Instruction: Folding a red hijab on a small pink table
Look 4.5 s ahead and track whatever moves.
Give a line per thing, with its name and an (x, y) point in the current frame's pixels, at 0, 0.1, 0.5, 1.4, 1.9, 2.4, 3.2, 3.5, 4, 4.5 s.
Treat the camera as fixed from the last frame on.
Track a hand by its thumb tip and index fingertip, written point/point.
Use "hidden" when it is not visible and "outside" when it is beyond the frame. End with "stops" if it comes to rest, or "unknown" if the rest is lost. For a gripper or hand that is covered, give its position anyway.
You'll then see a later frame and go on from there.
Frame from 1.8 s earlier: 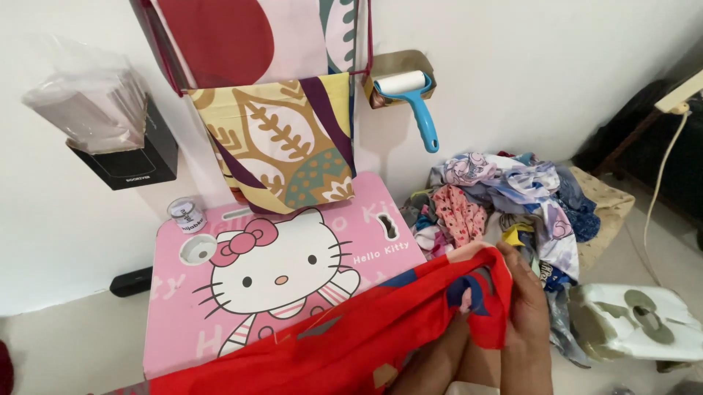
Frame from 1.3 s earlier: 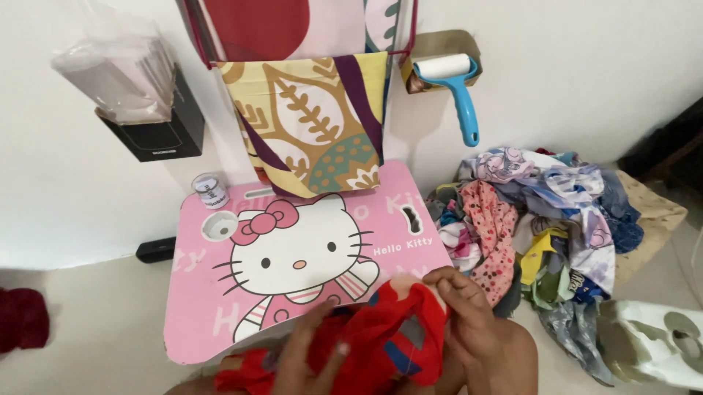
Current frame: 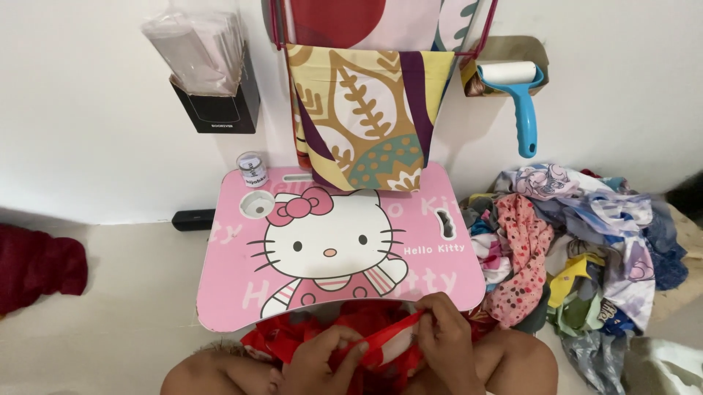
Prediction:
red patterned hijab: (357, 335) (363, 342) (368, 345) (370, 347) (376, 348) (391, 352) (406, 343) (381, 325) (368, 338) (364, 342)
left hand: (361, 342)/(358, 344) (345, 331)/(346, 338) (326, 347)/(325, 336) (327, 350)/(349, 332) (293, 338)/(304, 337) (335, 344)/(340, 369) (256, 355)/(262, 371) (296, 342)/(303, 340) (361, 334)/(359, 334) (353, 334)/(362, 333)
right hand: (429, 312)/(418, 309) (433, 312)/(421, 307) (454, 306)/(445, 300) (402, 351)/(402, 311) (426, 327)/(424, 330) (463, 325)/(456, 333) (512, 274)/(501, 276) (425, 280)/(429, 242) (384, 326)/(369, 304) (372, 337)/(367, 333)

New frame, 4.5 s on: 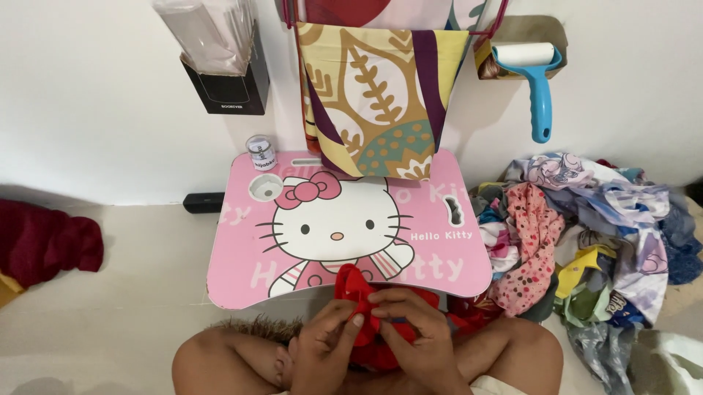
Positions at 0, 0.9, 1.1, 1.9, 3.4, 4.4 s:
red patterned hijab: (370, 324) (365, 318) (364, 316) (368, 328) (395, 345) (437, 333)
left hand: (360, 316)/(368, 315) (354, 312)/(374, 324) (352, 311)/(372, 311) (355, 314)/(356, 286) (378, 347)/(388, 344) (346, 341)/(351, 337)
right hand: (379, 319)/(374, 315) (370, 319)/(367, 311) (368, 321)/(366, 312) (383, 328)/(384, 327) (435, 375)/(437, 371) (593, 328)/(598, 324)

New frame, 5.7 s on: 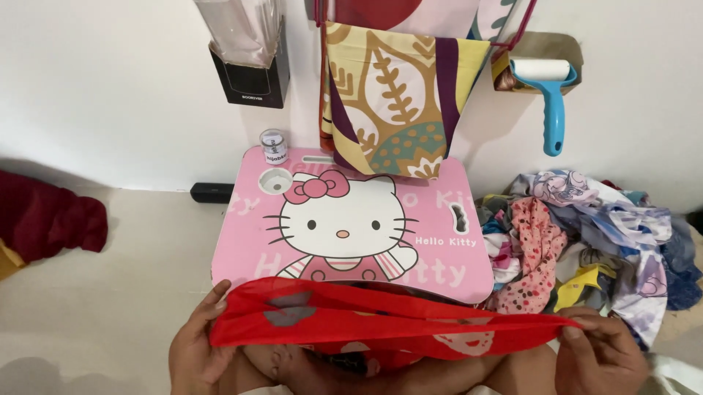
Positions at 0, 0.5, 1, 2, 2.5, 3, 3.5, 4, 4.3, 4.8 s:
red patterned hijab: (384, 320) (370, 329) (361, 317) (363, 303) (376, 303) (357, 305) (320, 340) (337, 338) (333, 336) (325, 322)
left hand: (221, 302)/(226, 284) (189, 304)/(199, 282) (173, 288)/(186, 276) (165, 261)/(176, 249) (197, 266)/(199, 258) (192, 258)/(182, 240) (389, 321)/(390, 314) (359, 299)/(362, 305) (366, 311)/(366, 317) (362, 331)/(359, 336)
right hand: (570, 321)/(577, 322) (562, 314)/(566, 316) (541, 295)/(546, 291) (541, 272)/(548, 271) (560, 275)/(566, 277) (521, 287)/(525, 283) (395, 316)/(398, 307) (385, 327)/(394, 326) (373, 332)/(375, 323) (349, 337)/(348, 329)

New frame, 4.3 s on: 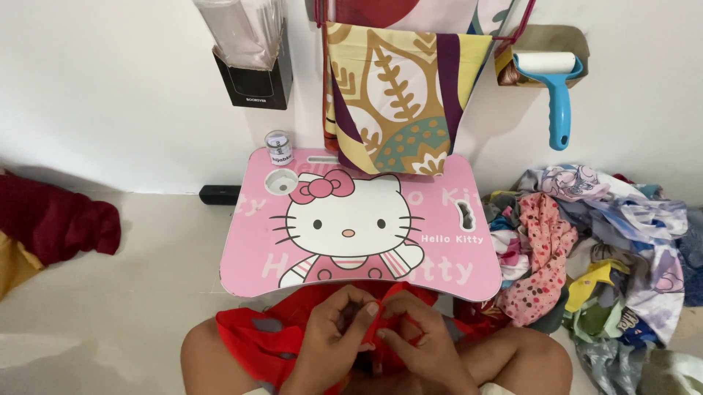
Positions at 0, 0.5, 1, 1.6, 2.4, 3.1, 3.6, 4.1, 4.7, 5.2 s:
red patterned hijab: (341, 331) (332, 318) (333, 319) (335, 328) (291, 335) (223, 307) (274, 294) (272, 298) (271, 301) (310, 303)
left hand: (373, 306)/(374, 312) (369, 326)/(366, 331) (369, 323)/(366, 327) (325, 311)/(327, 312) (101, 354)/(119, 343) outside (90, 189)/(89, 192) (27, 205)/(36, 206) (5, 219)/(28, 215) (139, 219)/(134, 209)
right hand: (380, 327)/(382, 319) (357, 332)/(356, 325) (357, 318)/(361, 318) (350, 333)/(355, 333) (371, 320)/(367, 292) (418, 286)/(408, 275) (441, 290)/(437, 287) (450, 287)/(448, 280) (460, 291)/(465, 283) (459, 287)/(467, 290)

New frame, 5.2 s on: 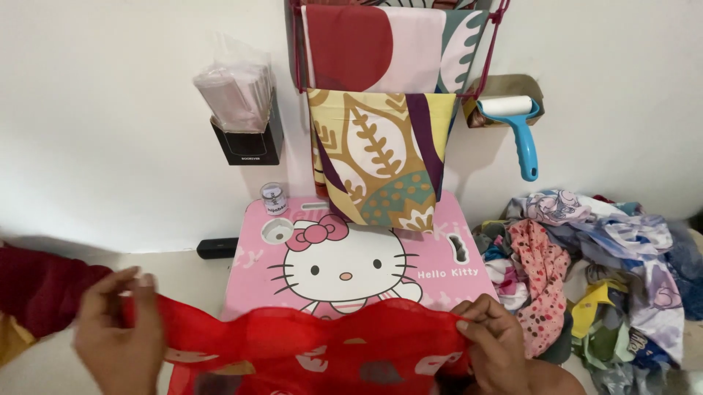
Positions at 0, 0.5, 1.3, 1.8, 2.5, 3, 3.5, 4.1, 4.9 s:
red patterned hijab: (313, 351) (357, 362) (370, 353) (364, 363) (356, 360) (351, 359) (340, 363) (345, 365) (322, 372)
left hand: (146, 282)/(142, 273) (384, 338)/(387, 325) (374, 328)/(379, 329) (370, 336)/(374, 336) (349, 321)/(354, 322) (335, 307)/(340, 310) (312, 301)/(319, 304) (266, 325)/(273, 327) (197, 326)/(201, 329)
right hand: (458, 322)/(466, 324) (402, 332)/(408, 330) (394, 328)/(396, 324) (386, 330)/(386, 324) (395, 314)/(390, 310) (383, 335)/(377, 327) (381, 347)/(379, 341) (434, 347)/(428, 328) (446, 348)/(433, 334)

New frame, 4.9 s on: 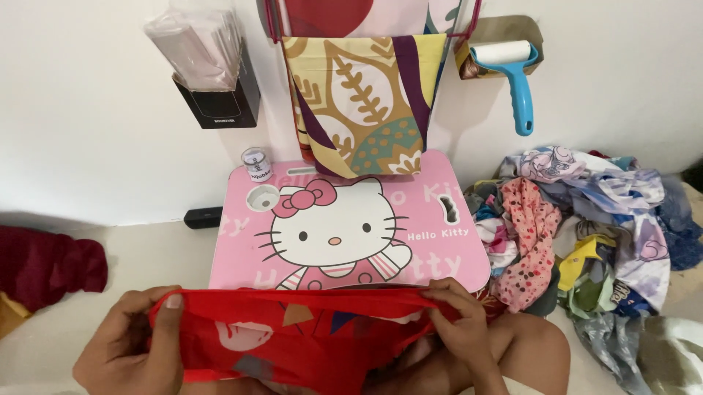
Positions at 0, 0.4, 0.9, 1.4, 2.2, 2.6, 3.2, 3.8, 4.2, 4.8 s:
red patterned hijab: (308, 335) (296, 336) (287, 339) (289, 336) (302, 336) (320, 346) (319, 343) (326, 339) (326, 340) (319, 341)
left hand: (171, 295)/(175, 298) (151, 299)/(154, 296) (138, 301)/(140, 296) (138, 298)/(140, 291) (158, 306)/(161, 305) (236, 308)/(220, 293) (365, 331)/(365, 330) (364, 320)/(364, 318) (377, 326)/(379, 322) (373, 326)/(377, 317)
right hand: (433, 306)/(421, 293) (437, 308)/(430, 299) (442, 313)/(443, 308) (451, 312)/(452, 307) (469, 298)/(480, 309) (435, 312)/(444, 309) (396, 335)/(398, 330) (381, 333)/(388, 321) (387, 325)/(387, 317) (405, 320)/(393, 317)

